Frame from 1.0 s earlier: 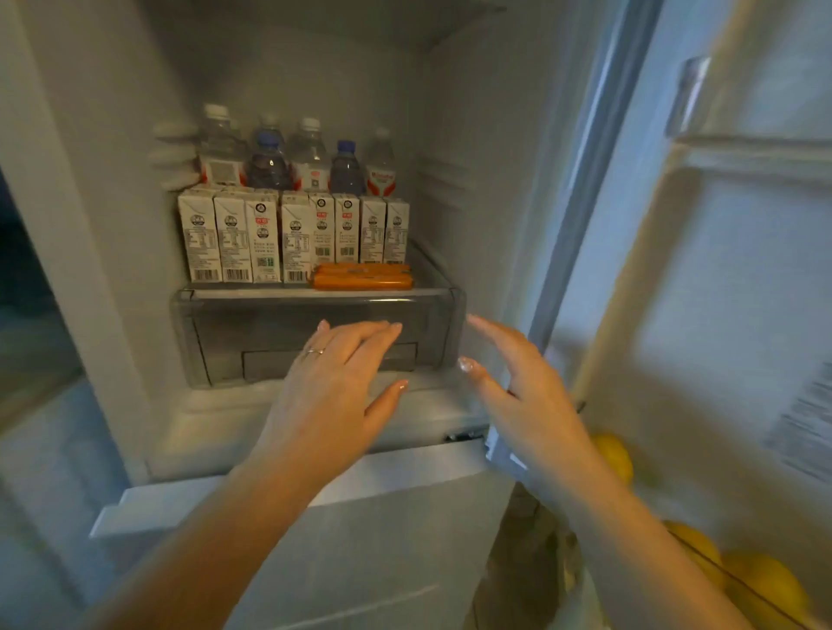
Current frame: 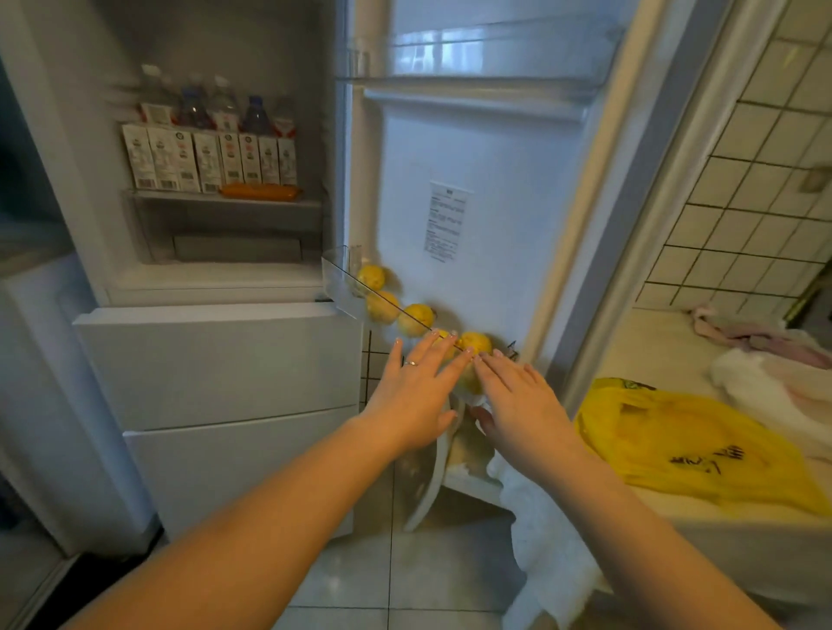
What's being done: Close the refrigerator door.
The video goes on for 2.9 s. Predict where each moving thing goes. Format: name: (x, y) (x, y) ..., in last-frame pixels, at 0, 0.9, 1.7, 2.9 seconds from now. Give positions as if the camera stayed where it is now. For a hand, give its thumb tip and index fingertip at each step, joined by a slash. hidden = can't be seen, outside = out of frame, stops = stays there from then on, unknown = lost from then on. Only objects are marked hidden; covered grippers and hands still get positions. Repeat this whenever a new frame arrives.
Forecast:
white refrigerator door: (494, 175) (494, 175) (263, 71) (265, 54)
left hand: (458, 405)/(468, 340) (246, 414)/(264, 342) outside (74, 175)/outside
right hand: (466, 401)/(473, 342) (261, 443)/(256, 370) outside (142, 151)/(93, 110)

